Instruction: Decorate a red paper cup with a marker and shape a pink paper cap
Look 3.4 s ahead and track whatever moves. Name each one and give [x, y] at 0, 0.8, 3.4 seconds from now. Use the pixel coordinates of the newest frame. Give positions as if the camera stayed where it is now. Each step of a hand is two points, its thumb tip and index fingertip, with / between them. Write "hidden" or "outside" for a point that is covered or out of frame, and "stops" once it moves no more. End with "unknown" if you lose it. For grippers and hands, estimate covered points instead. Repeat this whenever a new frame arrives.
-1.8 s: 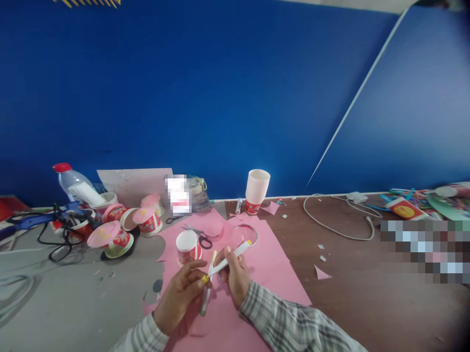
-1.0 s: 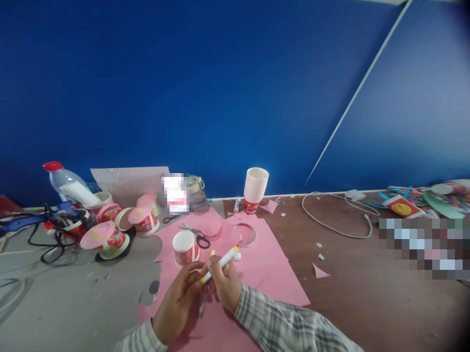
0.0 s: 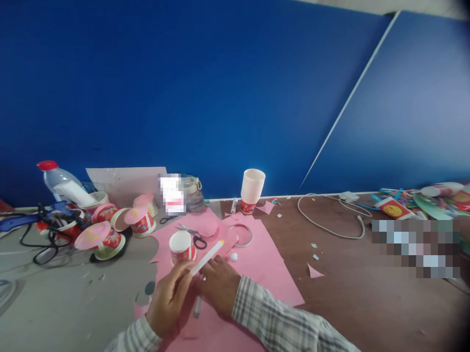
white marker with yellow ends: [206, 258] [225, 284] [225, 284]
white marker with green end: [198, 300] [219, 254] [235, 240]
left hand: [188, 276]/[193, 264] [199, 289]/[201, 268] [148, 259]/[154, 250]
right hand: [198, 286]/[194, 286] [214, 254]/[218, 249] [220, 237]/[219, 230]

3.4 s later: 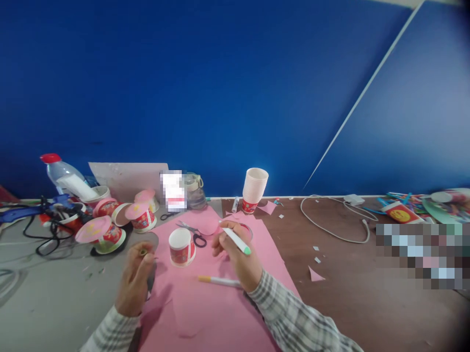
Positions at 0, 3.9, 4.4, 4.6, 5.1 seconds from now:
white marker with green end: [236, 240] [215, 274] [210, 279] [216, 271] [214, 272]
red paper cup with white rim: [182, 247] [182, 264] stops
left hand: [147, 255]/[153, 246] [176, 255]/[188, 253] unknown
right hand: [220, 236]/[219, 228] [200, 279]/[196, 278] [197, 283]/[192, 282] [201, 277]/[197, 276] [200, 277]/[197, 276]

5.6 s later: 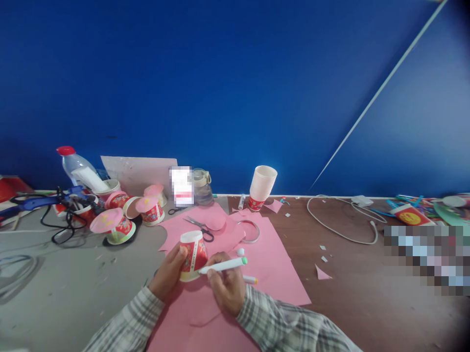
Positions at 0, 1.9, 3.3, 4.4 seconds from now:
white marker with green end: [224, 265] [226, 262] [213, 281] [228, 273]
right hand: [211, 269]/[207, 269] [213, 265]/[211, 267] [208, 269]/[198, 263] [224, 271]/[204, 272]

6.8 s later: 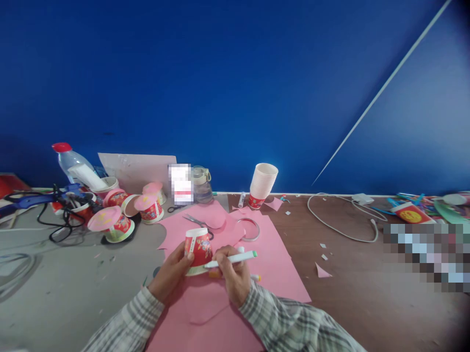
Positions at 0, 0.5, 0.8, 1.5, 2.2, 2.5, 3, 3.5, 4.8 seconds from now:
white marker with green end: [231, 259] [229, 262] [232, 259] [237, 256] [225, 275] [222, 280] [228, 283] stops
left hand: [194, 253]/[201, 238] [194, 254]/[201, 239] [194, 254]/[201, 238] [192, 253]/[200, 239] [187, 250]/[197, 237] [184, 251]/[196, 242] [187, 251]/[198, 242] stops
right hand: [218, 255]/[214, 263] [216, 258]/[213, 267] [220, 254]/[215, 264] [230, 251]/[218, 245] [211, 265]/[207, 251] [208, 265]/[202, 256] [217, 280]/[206, 258] [214, 271]/[208, 265] [213, 273]/[206, 273]

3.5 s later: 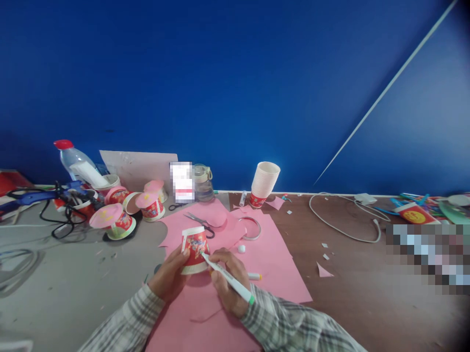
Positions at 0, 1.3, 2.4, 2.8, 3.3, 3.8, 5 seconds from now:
white marker with green end: [228, 278] [227, 279] [227, 280] [226, 282] [222, 287] [220, 293] [224, 298]
right hand: [215, 269]/[209, 263] [214, 271]/[207, 271] [214, 272]/[208, 267] [213, 274]/[207, 270] [206, 277]/[200, 273] [205, 279]/[198, 279] [207, 287]/[199, 287]

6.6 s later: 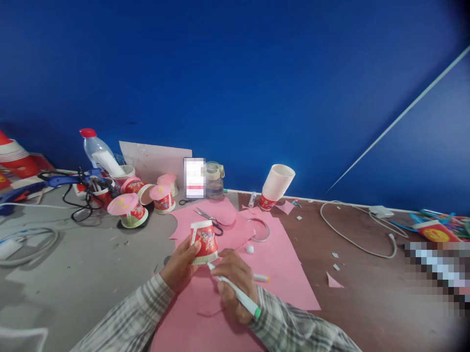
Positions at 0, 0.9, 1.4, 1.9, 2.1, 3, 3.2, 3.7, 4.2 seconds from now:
white marker with green end: [236, 290] [238, 275] [239, 274] [237, 275] [237, 279] [237, 280] [235, 283] [238, 277] [238, 269]
right hand: [222, 277]/[211, 277] [225, 267]/[218, 257] [227, 267]/[218, 259] [225, 266]/[217, 260] [223, 268]/[215, 261] [223, 266]/[216, 260] [222, 270]/[214, 264] [225, 270]/[219, 257] [227, 265]/[223, 248]

